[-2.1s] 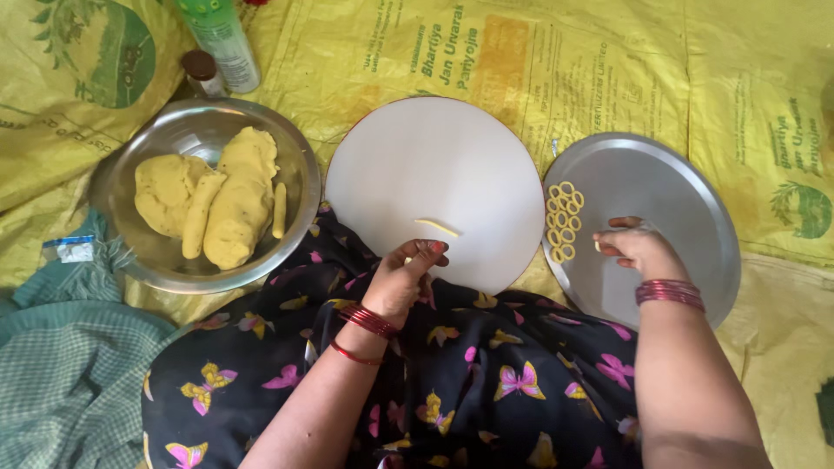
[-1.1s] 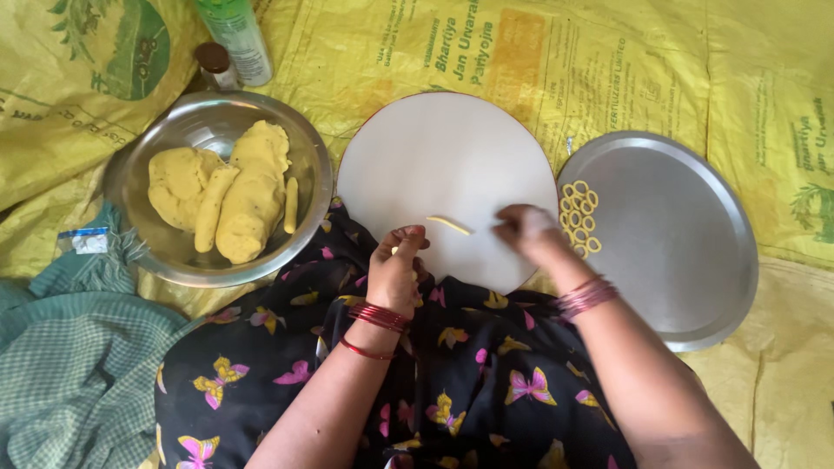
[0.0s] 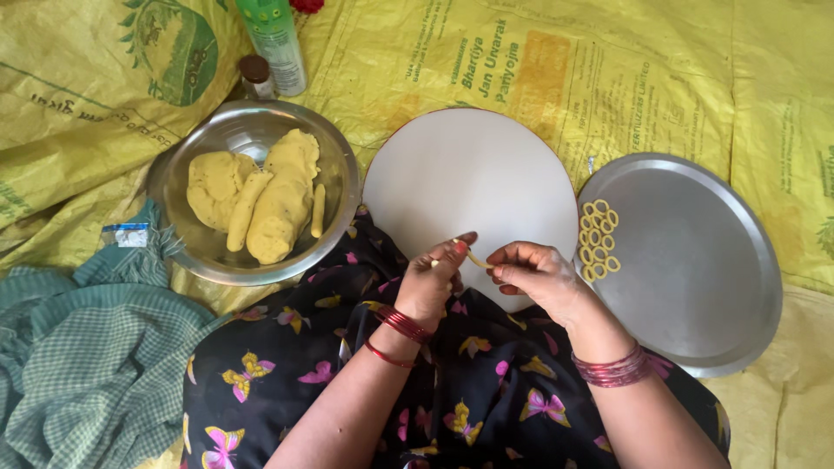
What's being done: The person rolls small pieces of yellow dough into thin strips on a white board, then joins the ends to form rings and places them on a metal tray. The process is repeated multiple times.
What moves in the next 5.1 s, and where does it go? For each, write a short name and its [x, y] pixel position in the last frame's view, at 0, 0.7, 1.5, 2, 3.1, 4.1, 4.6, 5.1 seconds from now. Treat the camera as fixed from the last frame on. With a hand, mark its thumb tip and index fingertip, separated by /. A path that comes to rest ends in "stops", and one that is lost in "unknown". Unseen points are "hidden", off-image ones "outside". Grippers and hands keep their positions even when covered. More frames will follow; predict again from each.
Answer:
yellow dough strip / ring: [473, 257] [486, 267] [485, 267] [485, 270] [493, 279] [621, 205] [611, 263] [608, 277]
yellow dough piece: [434, 263] [455, 279] [458, 287] [457, 286] hidden [443, 278] [458, 261] [455, 258]
left hand: [463, 245]/[476, 242] [491, 275]/[491, 288] [474, 250]/[493, 277] [467, 251]/[482, 274] [483, 259]/[491, 285] [455, 247]/[458, 246] [464, 264]/[457, 242] [465, 260]/[457, 244]
right hand: [499, 271]/[491, 264] [499, 268]/[487, 245] [522, 259]/[508, 221] [512, 265]/[493, 228] [507, 276]/[492, 235] [642, 213]/[648, 179] [612, 250]/[624, 231] [611, 273]/[623, 256]

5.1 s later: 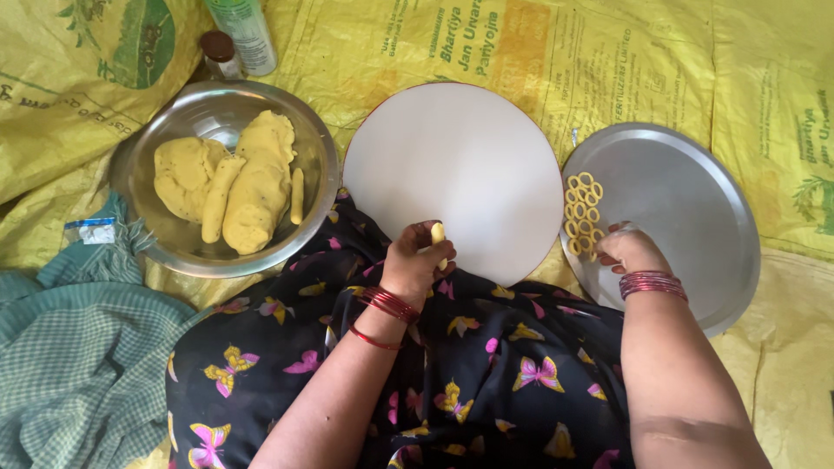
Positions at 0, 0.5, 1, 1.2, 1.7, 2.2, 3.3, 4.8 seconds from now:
yellow dough piece: [439, 242] [439, 243] [447, 239] [476, 221] [479, 222] [491, 204] hidden [507, 211]
left hand: [450, 243]/[441, 228] [447, 245]/[438, 229] [447, 237]/[433, 230] [446, 239]/[430, 227] [432, 234]/[419, 216] [434, 234]/[424, 218] [431, 234]/[421, 216] [330, 218]/[324, 185]
right hand: [597, 250]/[609, 232] [599, 245]/[603, 233] [458, 254]/[444, 233] [479, 230]/[480, 216] [480, 227]/[487, 208] [473, 206]/[504, 177] [451, 226]/[476, 195] [491, 214]/[526, 190]

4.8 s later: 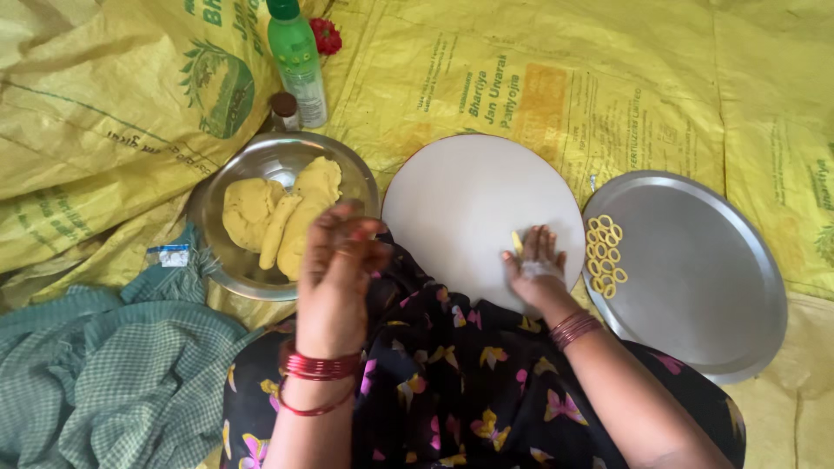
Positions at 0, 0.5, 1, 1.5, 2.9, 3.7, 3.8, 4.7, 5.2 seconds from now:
yellow dough piece: [517, 244] [509, 241] hidden hidden hidden [489, 232] [507, 232] [496, 229] [494, 230]
left hand: [357, 241]/[353, 214] [385, 229]/[376, 216] [375, 228]/[360, 215] [383, 230]/[370, 217] [375, 227]/[381, 226] stops
right hand: [503, 246]/[535, 224] [487, 257]/[515, 231] [450, 273]/[471, 238] [463, 260]/[486, 226] [438, 277]/[454, 235] [470, 251]/[495, 219] [496, 237]/[524, 214] [480, 243]/[507, 213] [487, 241]/[510, 218]

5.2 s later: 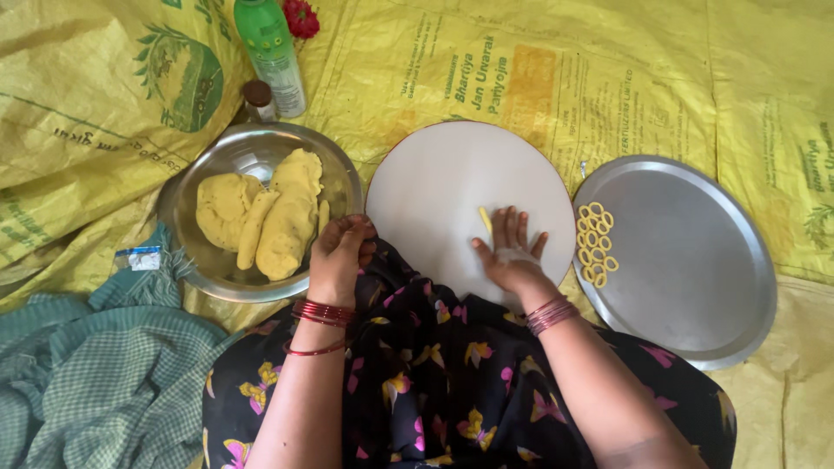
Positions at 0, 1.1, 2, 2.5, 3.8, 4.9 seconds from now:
yellow dough piece: [486, 223] [497, 224] [456, 219] [489, 212] [481, 212] [496, 226]
right hand: [479, 235]/[503, 210] [482, 230]/[512, 205] [426, 265]/[438, 223] [461, 243]/[487, 212] [457, 244]/[485, 212] [513, 242]/[525, 243]

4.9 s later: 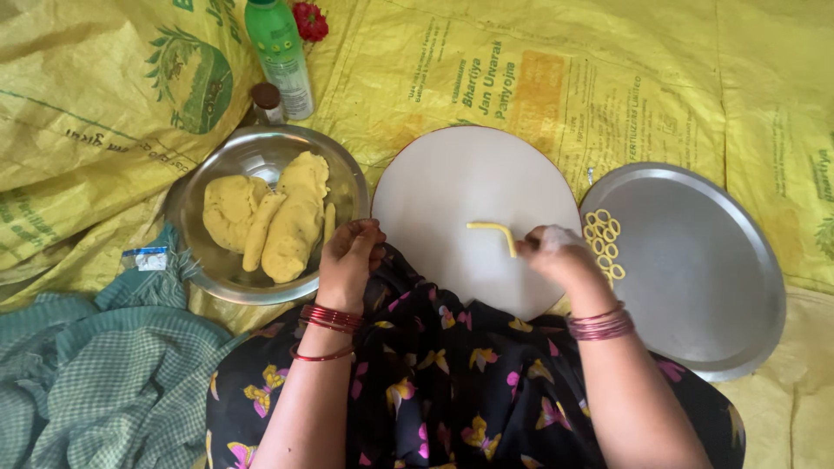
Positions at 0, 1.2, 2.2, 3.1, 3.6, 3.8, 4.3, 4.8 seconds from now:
short yellow dough strip: hidden [396, 226] [361, 230] [363, 233] [378, 232] stops
left hand: [370, 228]/[377, 225] [392, 235]/[400, 237] [371, 229]/[371, 222] [373, 230]/[375, 226] [383, 231]/[393, 233] stops
right hand: [518, 246]/[529, 247] [516, 215]/[514, 213] [436, 265]/[461, 229] [482, 230]/[512, 206] [432, 260]/[456, 221] [500, 227]/[531, 205] [437, 259]/[455, 220] [429, 270]/[438, 222]

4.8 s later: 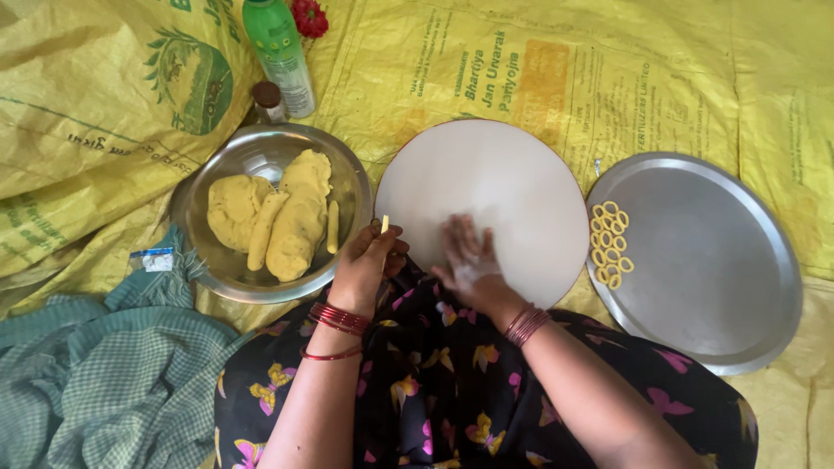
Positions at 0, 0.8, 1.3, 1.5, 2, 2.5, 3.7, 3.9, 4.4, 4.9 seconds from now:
right hand: [433, 268]/[442, 220] [438, 264]/[450, 219] [438, 264]/[454, 218] [457, 249]/[474, 211] [428, 270]/[443, 222] [469, 239]/[492, 207] [483, 234]/[512, 207] [441, 261]/[462, 216] [481, 237]/[510, 212] [490, 243]/[517, 212]

